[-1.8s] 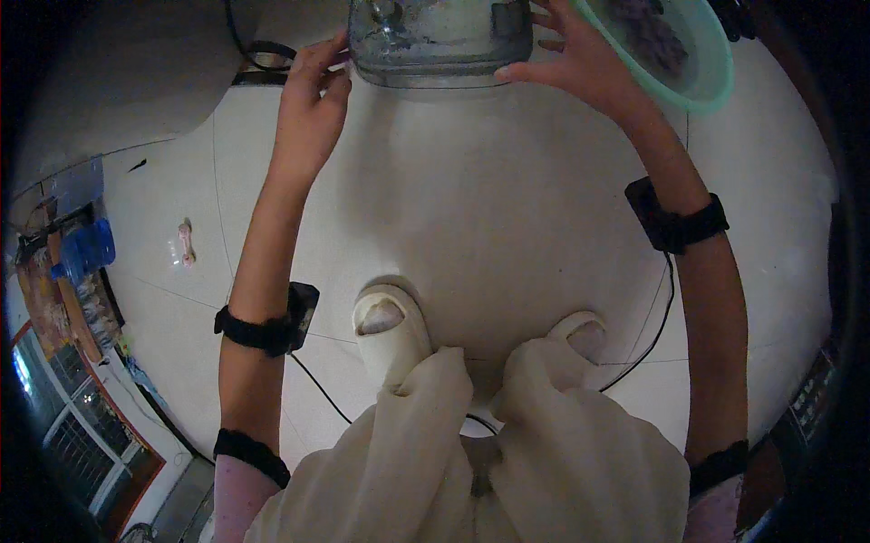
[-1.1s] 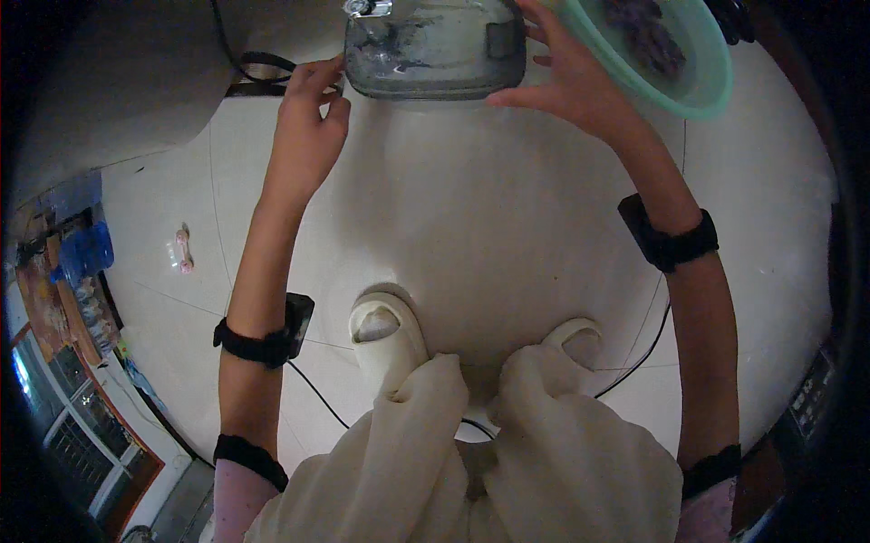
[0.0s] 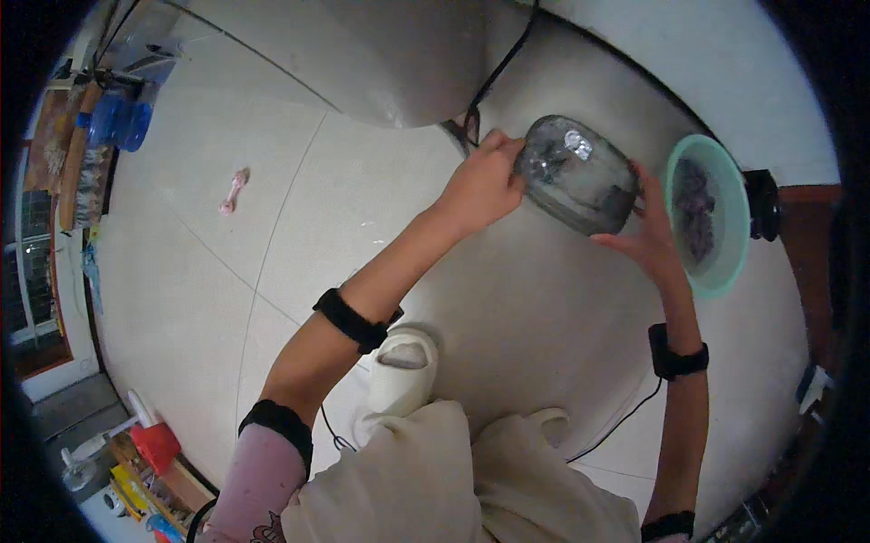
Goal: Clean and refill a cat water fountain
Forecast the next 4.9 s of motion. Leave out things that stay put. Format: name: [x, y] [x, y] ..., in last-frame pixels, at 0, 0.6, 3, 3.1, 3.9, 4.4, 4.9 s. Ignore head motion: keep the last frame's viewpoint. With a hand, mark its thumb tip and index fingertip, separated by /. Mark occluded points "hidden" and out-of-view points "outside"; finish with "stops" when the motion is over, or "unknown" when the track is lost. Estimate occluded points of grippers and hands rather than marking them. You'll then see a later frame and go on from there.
green plastic basin: [707, 216] [707, 216] [746, 327] [776, 306] [811, 372] hidden hidden
purple cleaning cloth: [695, 210] [695, 210] [753, 319] [764, 298] [800, 361] [823, 339] hidden
left hand: [509, 173]/[524, 137] [502, 201]/[512, 177] [767, 299]/[765, 307] [775, 298]/[773, 302] [810, 365]/[810, 364] unknown
right hand: [601, 234]/[638, 157] [597, 257]/[639, 208] [714, 335]/[718, 336] [746, 339]/[746, 340] [796, 389]/[795, 388] [815, 367]/[815, 366] unknown

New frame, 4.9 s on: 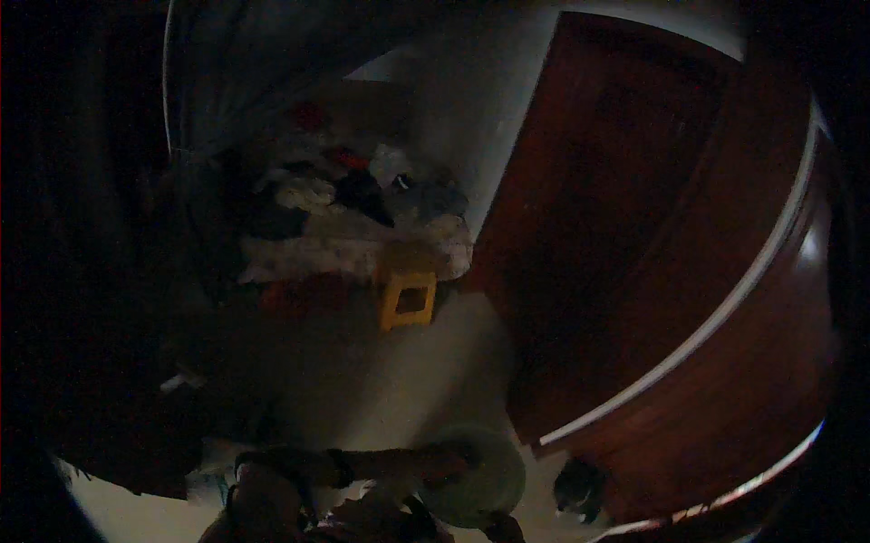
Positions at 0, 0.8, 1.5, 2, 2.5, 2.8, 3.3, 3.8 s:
green plastic basin: [472, 475] [513, 256] [539, 231] [486, 223] [434, 244] [395, 261] [292, 270] [200, 259]
purple cleaning cloth: [462, 459] [505, 253] [505, 253] [483, 216] [424, 258] [389, 266] [287, 282] [196, 265]
left hand: [449, 455]/[464, 444] [484, 168]/[479, 159] [519, 134]/[513, 137] [479, 219]/[482, 211] [435, 260]/[433, 258] [388, 259]/[382, 257] [281, 270]/[278, 266] [193, 254]/[188, 253]
right hand: [480, 501]/[481, 501] [524, 272]/[521, 278] [548, 233]/[545, 238] [510, 233]/[506, 231] [458, 242]/[455, 245] [418, 254]/[414, 258] [317, 260]/[314, 263] [227, 249]/[223, 250]

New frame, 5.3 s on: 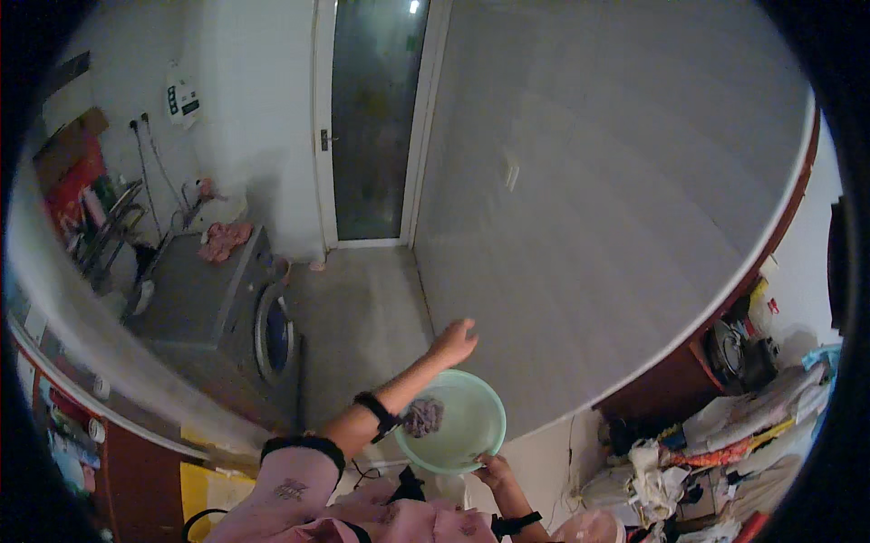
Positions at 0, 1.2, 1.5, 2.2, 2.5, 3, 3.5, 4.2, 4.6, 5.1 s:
green plastic basin: [451, 422] [394, 246] [349, 222] [262, 191] [242, 194] [232, 198] [225, 182] [246, 189] [246, 196] [233, 223]
purple cleaning cloth: [423, 417] [384, 262] [345, 244] [238, 220] [219, 241] [216, 263] [222, 265] [221, 254] [220, 249] [218, 255]
left hand: [475, 333]/[469, 321] [371, 240]/[381, 220] [336, 227]/[339, 218] [234, 186]/[230, 186] [209, 205]/[205, 206] [203, 226]/[198, 228] [208, 229]/[203, 230] [213, 234]/[212, 238] [207, 224]/[204, 228] [208, 221]/[203, 220]
right hand: [477, 455]/[473, 448] [412, 248]/[412, 249] [369, 216]/[367, 217] [279, 179]/[278, 182] [254, 182]/[253, 184] [243, 184]/[240, 183] [238, 170]/[237, 170] [258, 172]/[256, 171] [257, 176]/[258, 177] [238, 204]/[241, 203]

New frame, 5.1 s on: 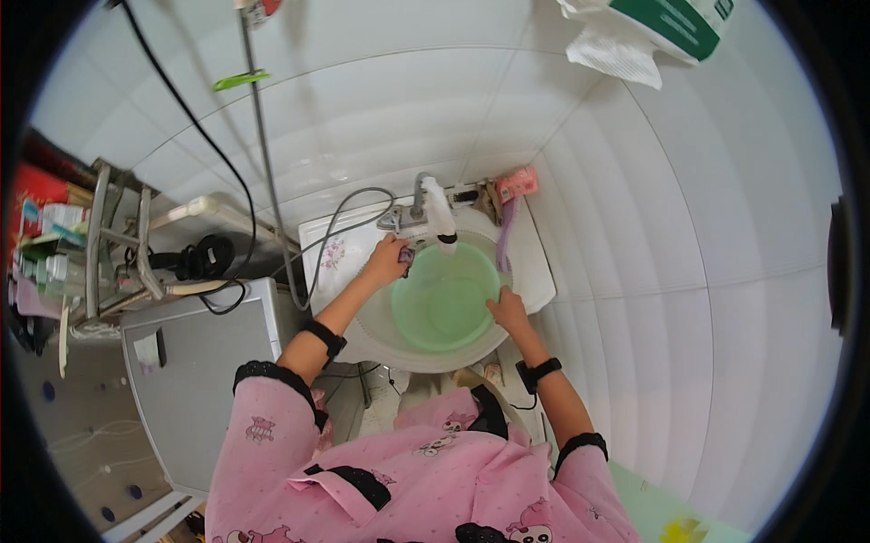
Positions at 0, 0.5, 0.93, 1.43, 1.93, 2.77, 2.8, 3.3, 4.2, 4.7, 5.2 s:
purple cleaning cloth: [405, 258] [397, 294] [452, 273] [440, 269] [428, 288] [421, 294] [421, 295] [413, 287] [418, 288] [468, 281] [452, 281]
left hand: [402, 260]/[407, 240] [395, 293]/[393, 275] [446, 258]/[442, 250] [427, 250]/[433, 250] [415, 259]/[419, 261] [412, 246]/[411, 272] [412, 247]/[411, 272] [410, 267]/[407, 261] [404, 246]/[405, 267] [467, 268]/[456, 256] [449, 261]/[444, 257]
right hand: [488, 296]/[499, 294] [430, 241]/[429, 251] [459, 263]/[456, 263] [446, 267]/[448, 255] [430, 299]/[439, 270] [413, 305]/[428, 305] [413, 306]/[428, 306] [411, 304]/[426, 274] [409, 298]/[419, 296] [469, 284]/[473, 278] [462, 279]/[464, 270]

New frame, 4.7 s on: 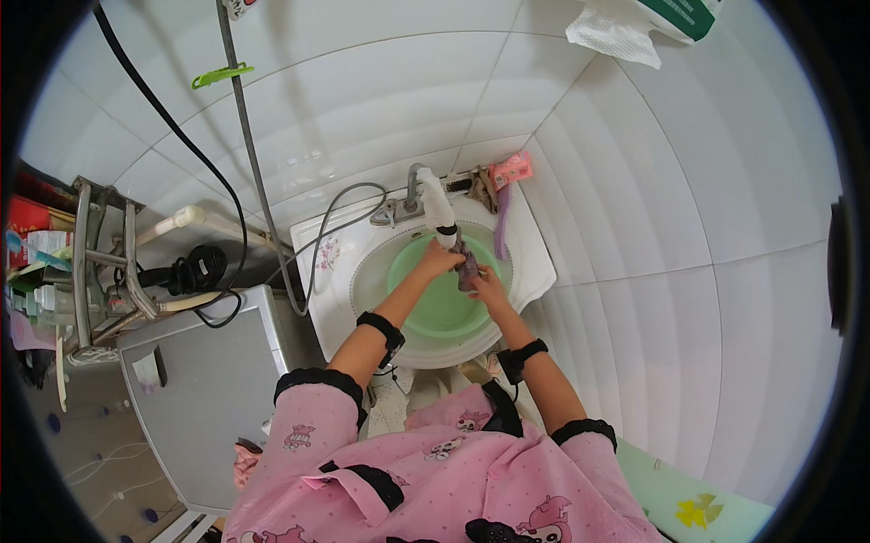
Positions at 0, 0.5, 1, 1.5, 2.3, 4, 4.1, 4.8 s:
green plastic basin: [443, 285] [443, 285] [440, 286] [442, 294] [482, 282] [526, 250] [526, 251] [457, 279]
purple cleaning cloth: [466, 267] [450, 269] [454, 277] [441, 300] [469, 300] [386, 286] [387, 285] [370, 281]
left hand: [464, 254]/[452, 242] [445, 248]/[440, 244] [440, 285]/[452, 260] [446, 290]/[434, 291] [457, 310]/[476, 285] [372, 266]/[384, 267] [370, 265]/[383, 264] [349, 271]/[363, 263]
right hand: [468, 270]/[471, 263] [460, 265]/[461, 256] [473, 304]/[481, 287] [481, 317]/[482, 301] [524, 318]/[537, 288] [562, 297]/[581, 269] [562, 297]/[580, 268] [498, 301]/[505, 281]

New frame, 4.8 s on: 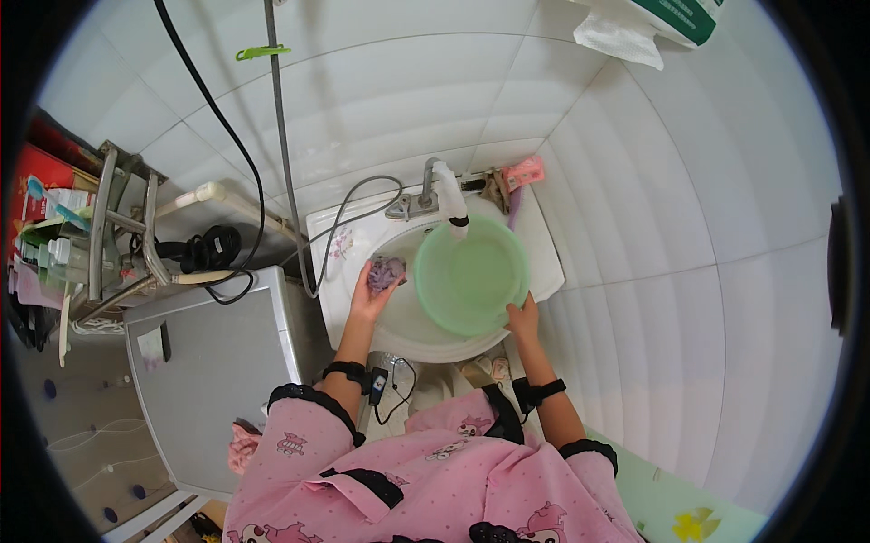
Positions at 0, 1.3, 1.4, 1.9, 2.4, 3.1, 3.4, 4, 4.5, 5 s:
purple cleaning cloth: [386, 273] [392, 279] [389, 279] [424, 279] [461, 286] stops
left hand: [367, 259]/[381, 254] [393, 264]/[387, 267] [389, 265]/[385, 267] [429, 275]/[427, 278] [441, 218]/[444, 204] [450, 190]/[447, 190] [447, 190]/[443, 190] [450, 190]/[447, 188] [451, 193]/[455, 184] [425, 199]/[430, 190]

